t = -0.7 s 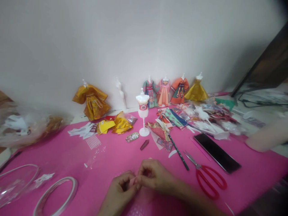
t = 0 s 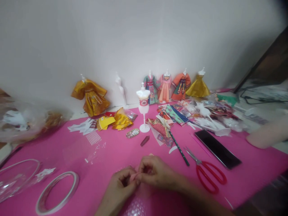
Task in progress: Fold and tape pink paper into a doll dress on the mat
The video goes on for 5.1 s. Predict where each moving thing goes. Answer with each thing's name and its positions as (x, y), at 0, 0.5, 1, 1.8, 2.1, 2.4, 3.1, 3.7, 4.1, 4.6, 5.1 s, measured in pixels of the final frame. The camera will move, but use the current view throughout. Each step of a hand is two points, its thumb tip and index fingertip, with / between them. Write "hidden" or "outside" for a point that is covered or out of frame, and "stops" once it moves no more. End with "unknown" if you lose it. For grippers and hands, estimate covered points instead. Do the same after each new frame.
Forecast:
left hand: (141, 176)/(134, 185) (142, 177)/(136, 188) (142, 177)/(136, 187) (143, 177)/(137, 190) (142, 178)/(137, 190) (143, 179)/(136, 192) (142, 184)/(136, 193) (142, 185)/(136, 194) (142, 184)/(135, 193) (141, 182)/(136, 189) (142, 183)/(136, 191)
right hand: (137, 179)/(140, 179) (138, 178)/(143, 179) (139, 179)/(144, 180) (139, 181)/(144, 183) (137, 185)/(144, 183) (137, 186)/(146, 184) stops

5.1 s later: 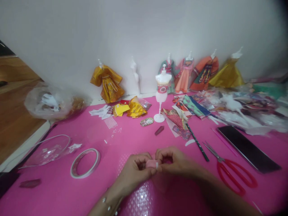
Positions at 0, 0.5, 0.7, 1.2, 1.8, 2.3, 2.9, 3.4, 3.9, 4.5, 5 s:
pink doll jacket with striped trim: (153, 165) (153, 166) (153, 166) (153, 166) (155, 169) (155, 168) (155, 168) (156, 168) (158, 167) (155, 160) (155, 157)
left hand: (159, 168)/(152, 174) (161, 171)/(153, 175) (161, 171)/(153, 175) (160, 169)/(152, 174) (153, 161)/(148, 168) (153, 161)/(147, 168) (152, 162)/(148, 168) (156, 162)/(152, 168) (155, 162)/(152, 167) (153, 161)/(149, 161) (146, 162)/(148, 162)
right hand: (154, 171)/(160, 170) (155, 172)/(160, 170) (155, 172)/(161, 170) (155, 172)/(160, 170) (158, 160)/(157, 163) (158, 160)/(157, 165) (158, 161)/(158, 165) (159, 158)/(161, 162) (163, 153)/(163, 156) (156, 162)/(164, 171) (168, 166)/(169, 169)

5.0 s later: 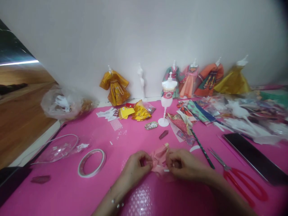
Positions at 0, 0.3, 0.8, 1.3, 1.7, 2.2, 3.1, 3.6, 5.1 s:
pink doll jacket with striped trim: (160, 161) (159, 163) (161, 165) (160, 169) (161, 170) (164, 168) (163, 166) (160, 172) (161, 173)
left hand: (151, 165)/(152, 165) (150, 157)/(151, 156) (155, 164)/(157, 167) (138, 155)/(143, 156) (75, 140)/(79, 143) (73, 140)/(74, 145) (153, 162)/(152, 167) (152, 159)/(149, 165) (157, 163)/(152, 167)
right hand: (172, 170)/(174, 174) (163, 163)/(168, 167) (161, 163)/(162, 170) (162, 156)/(161, 162) (164, 157)/(162, 162) (166, 150)/(168, 158) (164, 163)/(161, 165) (161, 162)/(163, 162) (156, 164)/(161, 165)

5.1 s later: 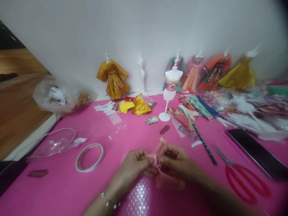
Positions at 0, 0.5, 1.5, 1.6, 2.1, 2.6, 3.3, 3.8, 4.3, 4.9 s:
pink doll jacket with striped trim: (162, 169) (162, 167) (162, 169) (162, 169) (163, 169) (165, 171) (166, 172) (154, 153) (159, 151) (158, 151)
left hand: (158, 159)/(152, 163) (157, 161)/(152, 162) (161, 162)/(153, 166) (161, 162)/(154, 166) (161, 162)/(157, 167) (163, 166)/(159, 169) (165, 169)/(160, 174) (143, 142)/(143, 151) (148, 147)/(147, 155) (146, 145)/(146, 155)
right hand: (157, 160)/(162, 161) (158, 160)/(163, 162) (154, 160)/(164, 161) (154, 160)/(164, 161) (155, 162)/(159, 157) (154, 164)/(162, 164) (156, 159)/(160, 162) (161, 158)/(164, 160) (175, 155)/(172, 158) (172, 161)/(170, 166)

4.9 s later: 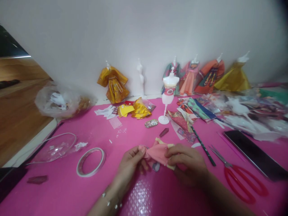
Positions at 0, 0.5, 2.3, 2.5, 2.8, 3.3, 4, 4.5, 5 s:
pink doll jacket with striped trim: (158, 154) (160, 154) (170, 208) (174, 210) (168, 207) (169, 206) (161, 188) stops
left hand: (147, 147)/(147, 158) (148, 149)/(149, 158) (147, 172)/(153, 175) (150, 175)/(152, 180) (146, 184)/(150, 187) (144, 195)/(147, 193) (146, 207)/(149, 213) (146, 210)/(151, 212) outside/(157, 207)
right hand: (172, 162)/(170, 167) (175, 164)/(172, 167) outside (214, 206)/(209, 205) (189, 197)/(189, 197) (193, 180)/(188, 179) (170, 202)/(165, 202) (159, 199)/(162, 198) (161, 213)/(160, 210)

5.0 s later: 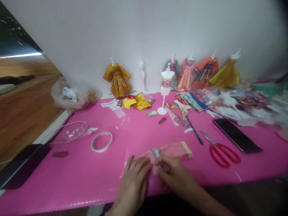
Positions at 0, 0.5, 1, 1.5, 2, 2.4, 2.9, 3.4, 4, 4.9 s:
pink doll jacket with striped trim: (157, 156) (159, 160) (160, 157) (158, 154) (160, 160) (159, 162) (159, 162) (159, 163) (159, 162) (159, 159)
left hand: (146, 174)/(155, 167) (151, 178)/(157, 168) (159, 177)/(166, 169) (164, 177)/(172, 166) (148, 150)/(149, 154) (151, 152)/(150, 153) (152, 152)/(153, 156) (153, 152)/(152, 159) (153, 151)/(153, 157) (150, 153)/(152, 149)
right hand: (157, 171)/(156, 169) (175, 163)/(172, 165) (184, 163)/(179, 164) (184, 161)/(181, 162) (165, 145)/(164, 149) (165, 149)/(164, 151) (162, 150)/(162, 152) (160, 150)/(161, 153) (161, 149)/(162, 151) (163, 148)/(159, 146)

